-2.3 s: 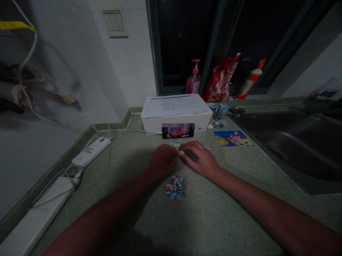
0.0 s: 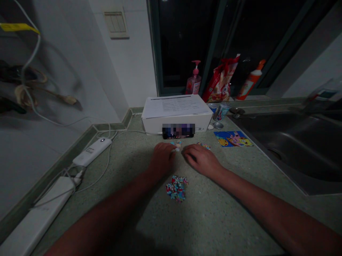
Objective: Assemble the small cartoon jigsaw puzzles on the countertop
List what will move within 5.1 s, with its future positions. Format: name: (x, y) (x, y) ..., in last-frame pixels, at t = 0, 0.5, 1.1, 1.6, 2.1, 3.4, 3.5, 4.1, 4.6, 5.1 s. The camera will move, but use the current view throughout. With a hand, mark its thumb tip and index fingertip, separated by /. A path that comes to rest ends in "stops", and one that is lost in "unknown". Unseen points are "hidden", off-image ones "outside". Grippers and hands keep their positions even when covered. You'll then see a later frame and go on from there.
multicolored puzzle piece: (177, 150) (178, 151) (181, 154) (182, 153) (194, 144) (208, 149) hidden hidden hidden hidden
light blue patterned puzzle piece: hidden hidden hidden hidden hidden hidden hidden (180, 156) (181, 156) (177, 171)
left hand: (173, 153)/(177, 149) (173, 153)/(177, 149) (176, 157)/(181, 153) (177, 156)/(180, 153) (173, 154)/(177, 152) (174, 155)/(177, 155) (174, 154)/(178, 155) (175, 156)/(179, 157) (175, 155)/(180, 154) (168, 153)/(172, 144)
right hand: (187, 155)/(183, 156) (183, 156)/(180, 154) (186, 155)/(183, 157) (186, 154)/(184, 155) (198, 145)/(196, 147) (209, 145)/(211, 149) (209, 143)/(210, 146) (182, 158)/(182, 157) (182, 159)/(181, 154) (180, 174)/(175, 168)

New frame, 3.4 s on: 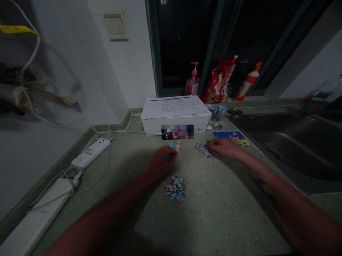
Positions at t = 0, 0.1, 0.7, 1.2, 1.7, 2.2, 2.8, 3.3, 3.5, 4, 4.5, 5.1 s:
light blue patterned puzzle piece: hidden hidden (180, 156) (181, 156) (176, 171) (175, 179) hidden hidden hidden hidden hidden hidden
left hand: (173, 155)/(177, 155) (173, 155)/(177, 155) (174, 156)/(178, 158) (174, 156)/(179, 155) (168, 153)/(171, 144) (172, 155)/(172, 139) (170, 155)/(173, 144) (167, 155)/(172, 144) (168, 155)/(171, 144) (168, 154)/(173, 144) (174, 155)/(177, 145) (173, 154)/(176, 145)
right hand: (208, 145)/(210, 149) (208, 143)/(209, 146) (182, 159)/(181, 157) (182, 159)/(180, 155) (180, 174)/(174, 168) (180, 183)/(174, 178) (179, 180)/(174, 177) (180, 173)/(177, 173) (180, 173)/(177, 173) (181, 169)/(178, 170) (182, 159)/(178, 155) (183, 156)/(181, 154)

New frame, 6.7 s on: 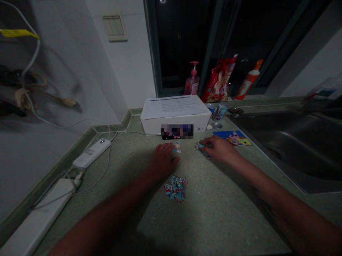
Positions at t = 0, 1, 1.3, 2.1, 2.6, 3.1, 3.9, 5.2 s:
solid turquoise puzzle piece: hidden (173, 153) (176, 153) (177, 158) (178, 159) (178, 159) (177, 190) (177, 190)
left hand: (177, 158)/(176, 147) (168, 154)/(173, 146) (171, 155)/(178, 150) (174, 157)/(178, 147) (174, 157)/(178, 146) (172, 153)/(174, 144) (171, 156)/(177, 149) (171, 157)/(178, 149)
right hand: (201, 147)/(202, 145) (184, 158)/(182, 158) (181, 157)/(178, 152) (182, 158)/(180, 158) (180, 161)/(178, 158) (181, 161)/(179, 157) (182, 194)/(176, 186) (179, 174)/(177, 173)

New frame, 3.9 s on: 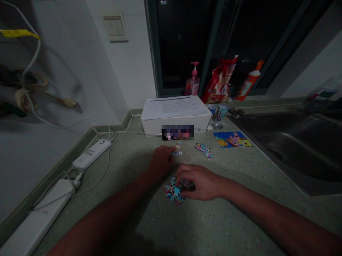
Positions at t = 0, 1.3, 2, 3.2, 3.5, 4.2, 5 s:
blue and white puzzle piece: hidden hidden hidden hidden (181, 156) (182, 156) (191, 146)
left hand: (171, 157)/(177, 150) (171, 158)/(179, 150) (173, 156)/(177, 150) (179, 159)/(183, 155) (177, 158)/(180, 155) (177, 157)/(179, 157) (174, 155)/(177, 154)
right hand: (182, 195)/(177, 187) (180, 175)/(177, 174) (180, 174)/(178, 173) (184, 158)/(182, 159) (185, 158)/(183, 158) (186, 157)/(184, 156) (194, 148)/(193, 146)

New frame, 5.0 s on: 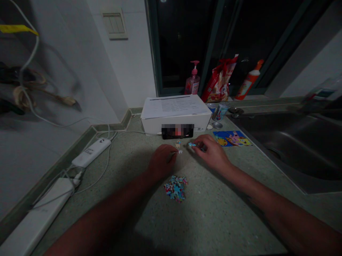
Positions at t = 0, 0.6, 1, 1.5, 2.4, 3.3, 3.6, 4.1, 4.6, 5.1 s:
blue and white puzzle piece: (191, 145) (203, 145) hidden hidden hidden hidden hidden hidden hidden hidden
white patterned puzzle piece: (180, 151) (180, 151) (181, 153) (181, 156) (181, 158) (180, 156) (180, 157) (180, 156) (180, 155) (204, 142)
right hand: (194, 147)/(193, 145) (203, 146)/(204, 145) (182, 158)/(177, 154) (183, 157)/(178, 156) (184, 155)/(180, 155) (185, 157)/(181, 158) (184, 157)/(181, 156) (181, 159)/(179, 154) (182, 157)/(179, 153) (205, 142)/(204, 140)

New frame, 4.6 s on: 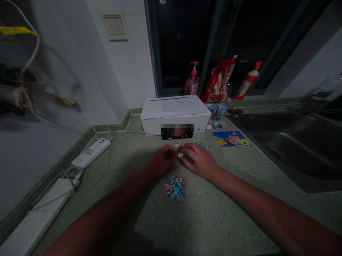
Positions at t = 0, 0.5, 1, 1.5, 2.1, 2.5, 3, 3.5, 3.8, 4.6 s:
white patterned puzzle piece: (180, 155) (204, 142) hidden hidden hidden hidden hidden hidden hidden hidden
cream colored puzzle piece: (177, 145) (177, 145) (177, 145) (177, 149) (178, 153) stops
left hand: (176, 155)/(176, 155) (173, 153)/(175, 150) (170, 150)/(173, 148) (169, 152)/(173, 148) (170, 152)/(174, 148) (171, 152)/(174, 149) (171, 153)/(175, 150) (174, 155)/(176, 154) stops
right hand: (182, 157)/(179, 153) (204, 142)/(204, 140) (198, 144)/(196, 143) (179, 153)/(176, 146) (180, 158)/(174, 155) (182, 156)/(177, 155) (184, 149)/(180, 147) (182, 154)/(179, 153) stops

